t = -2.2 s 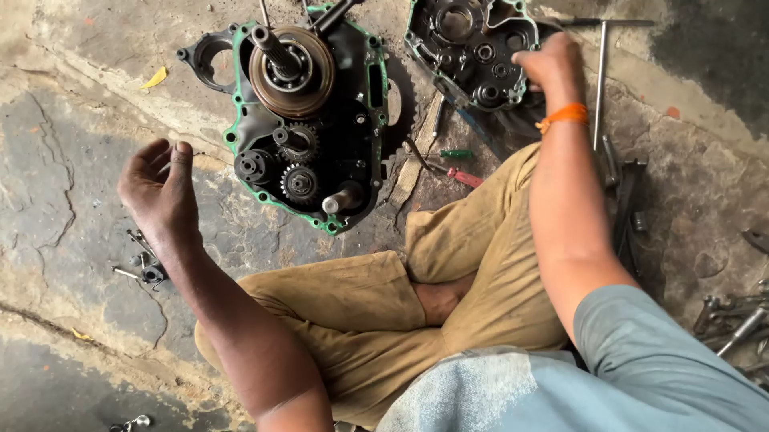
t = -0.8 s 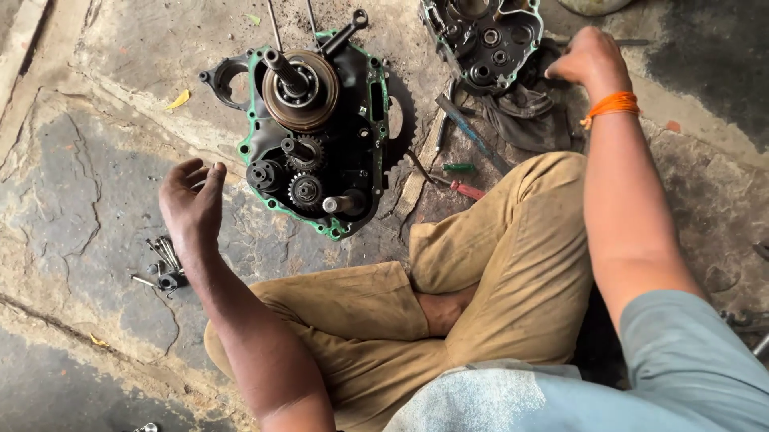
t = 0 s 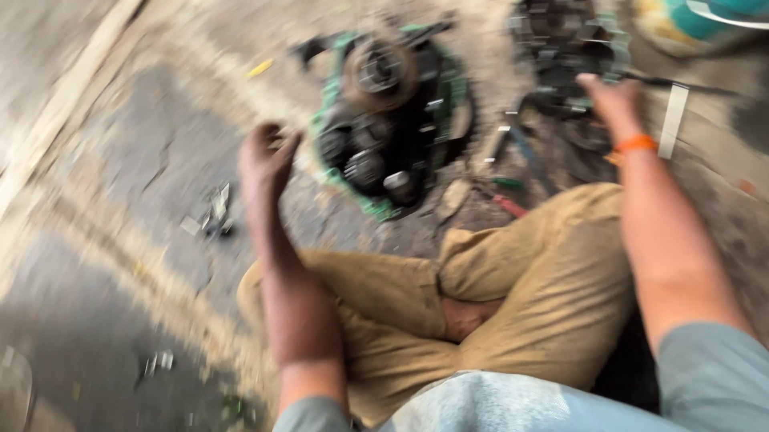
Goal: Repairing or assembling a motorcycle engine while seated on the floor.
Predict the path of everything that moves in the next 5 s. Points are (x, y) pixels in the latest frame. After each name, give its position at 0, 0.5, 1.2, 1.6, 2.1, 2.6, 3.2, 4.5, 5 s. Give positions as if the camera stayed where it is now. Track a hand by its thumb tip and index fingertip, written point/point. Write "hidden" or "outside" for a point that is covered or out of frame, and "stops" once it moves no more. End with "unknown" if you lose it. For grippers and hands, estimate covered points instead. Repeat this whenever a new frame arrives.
crankcase half with gears and green gasket: (387, 120) (380, 120) (370, 115) (358, 126) (361, 123) (366, 119) (375, 112) (387, 120) (399, 127)
empty black crankcase half: (567, 54) (535, 42) stops
crankshaft with connecting rod: (380, 70) (380, 70) (372, 70) (367, 83) (369, 82) (370, 79) (370, 71) (354, 76) (334, 80)
steel shaft with small gear: (400, 185) (400, 185) (366, 196) (311, 194) (319, 192) (334, 192) (353, 182) (394, 172) (408, 197)
left hand: (298, 134)/(275, 126) (293, 119)/(317, 132) (260, 101)/(292, 102) (227, 101)/(275, 84) (247, 102)/(294, 91) (262, 98)/(303, 104) (270, 95)/(303, 108) (328, 108)/(309, 81) (322, 110)/(305, 85)
right hand: (580, 77)/(599, 103) (506, 72)/(508, 86) (447, 121)/(439, 133) (440, 158)/(425, 162) (459, 68)/(465, 54) (436, 50)/(445, 32) (439, 34)/(429, 19) outside/(365, 40) outside/(344, 47)

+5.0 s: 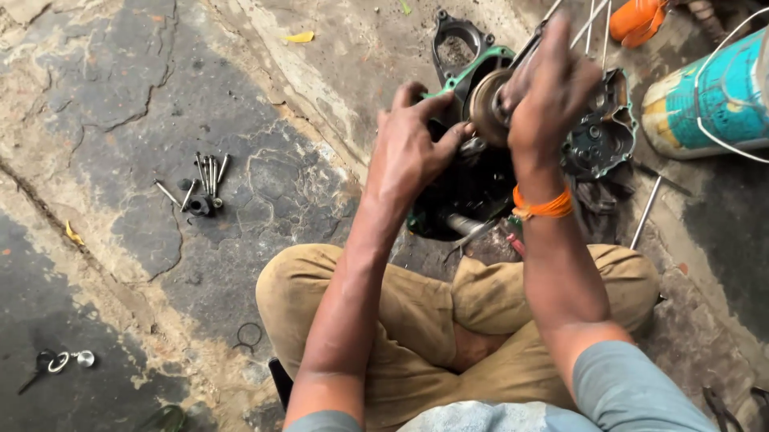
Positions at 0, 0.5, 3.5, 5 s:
crankcase half with gears and green gasket: (469, 156) (483, 143) (475, 114) (432, 128)
crankshaft with connecting rod: (499, 106) hidden (243, 118) (219, 144)
steel shaft with small gear: (465, 226) (475, 213) (475, 173) (384, 174)
left hand: (469, 128)/(447, 95) (464, 141)/(445, 100) (266, 112)/(255, 135) (223, 141)/(218, 150)

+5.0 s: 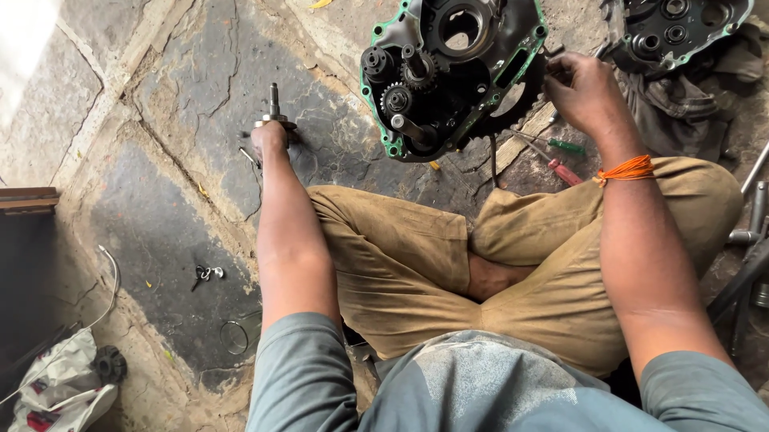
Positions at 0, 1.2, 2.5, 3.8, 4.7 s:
crankcase half with gears and green gasket: (454, 70) (485, 37) (531, 37) (525, 37) (505, 39)
crankshaft with connecting rod: (274, 125) (245, 118) stops
steel shaft with small gear: (410, 130) (401, 95) (482, 101) (464, 62) (475, 54)
left hand: (277, 122)/(277, 130) (328, 58)/(348, 2) (385, 44)/(403, 12) (395, 24)/(398, 22) (433, 62)/(422, 35)
right hand: (547, 80)/(547, 73) outside outside (635, 36)/(658, 23) outside

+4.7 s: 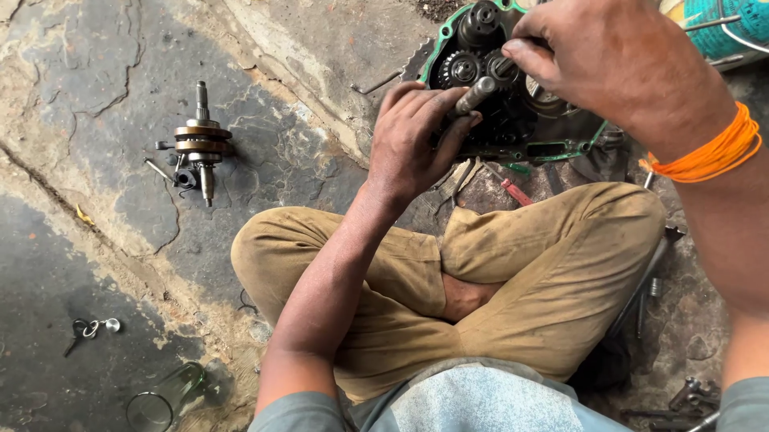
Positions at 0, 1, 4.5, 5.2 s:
steel shaft with small gear: (473, 97) (293, 82) (344, 176) (344, 176)
left hand: (471, 117)/(464, 88) (304, 65)/(297, 59) (354, 105)/(327, 100) (355, 114)/(333, 104)
right hand: (505, 56)/(525, 35) (512, 69)/(535, 39) (727, 97)/(738, 86) (604, 86)/(610, 78)

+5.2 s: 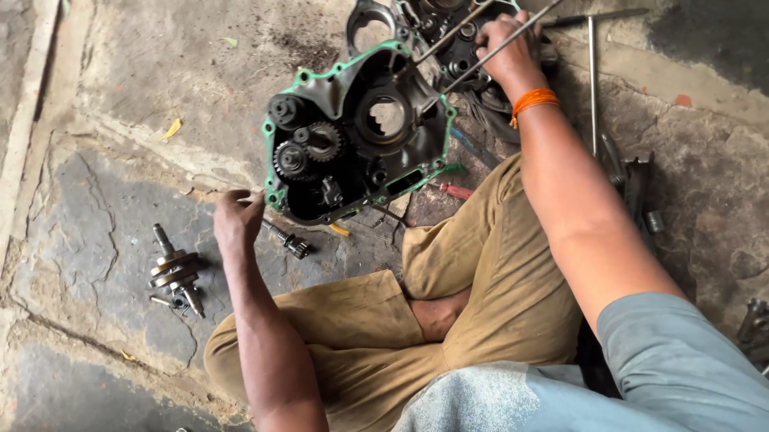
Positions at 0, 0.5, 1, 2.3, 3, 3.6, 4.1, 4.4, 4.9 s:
crankcase half with gears and green gasket: (357, 134) (357, 134) (357, 134) (357, 134) (357, 134) (357, 134) (357, 134) (357, 134) (342, 118)
thin flat metal blade: hidden hidden hidden hidden (248, 121) (237, 118) (260, 129) (311, 117) (381, 99)
left hand: (262, 192)/(245, 192) (266, 192)/(241, 192) (246, 185)/(221, 188) (244, 180)/(223, 192) (244, 180)/(222, 191) (242, 182)/(219, 192) (236, 176)/(217, 180) (245, 168)/(228, 157) (270, 175)/(244, 171)
right hand: (478, 51)/(479, 42) (505, 13)/(504, 5) unknown

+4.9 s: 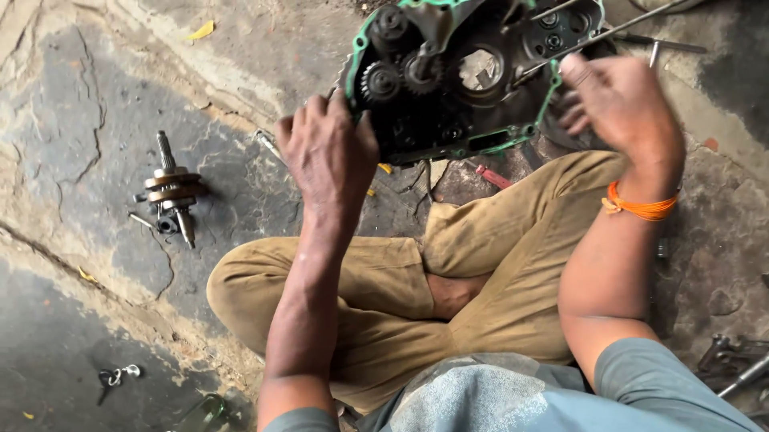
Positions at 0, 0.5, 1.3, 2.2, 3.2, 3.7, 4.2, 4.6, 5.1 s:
crankcase half with gears and green gasket: (451, 74) (439, 85) (442, 76) stops
thin flat metal blade: (524, 64) (573, 68) hidden (558, 76) (545, 83) (487, 114) (358, 120) (331, 115) (327, 116)
left hand: (367, 114)/(340, 102) (373, 131)/(346, 135) (513, 111)/(487, 116) (558, 90)/(543, 85) (552, 105)/(536, 111) (488, 136)/(491, 135) (373, 140)/(375, 144) (355, 143)/(347, 141) (351, 144)/(343, 143)
right hand: (567, 66)/(566, 88) (555, 57)/(552, 46) (558, 51)/(553, 44) (571, 78)/(565, 71) (562, 79)/(564, 70) (570, 64)/(564, 72) (515, 66)/(558, 43) (550, 52)/(549, 42) (527, 60)/(548, 30)

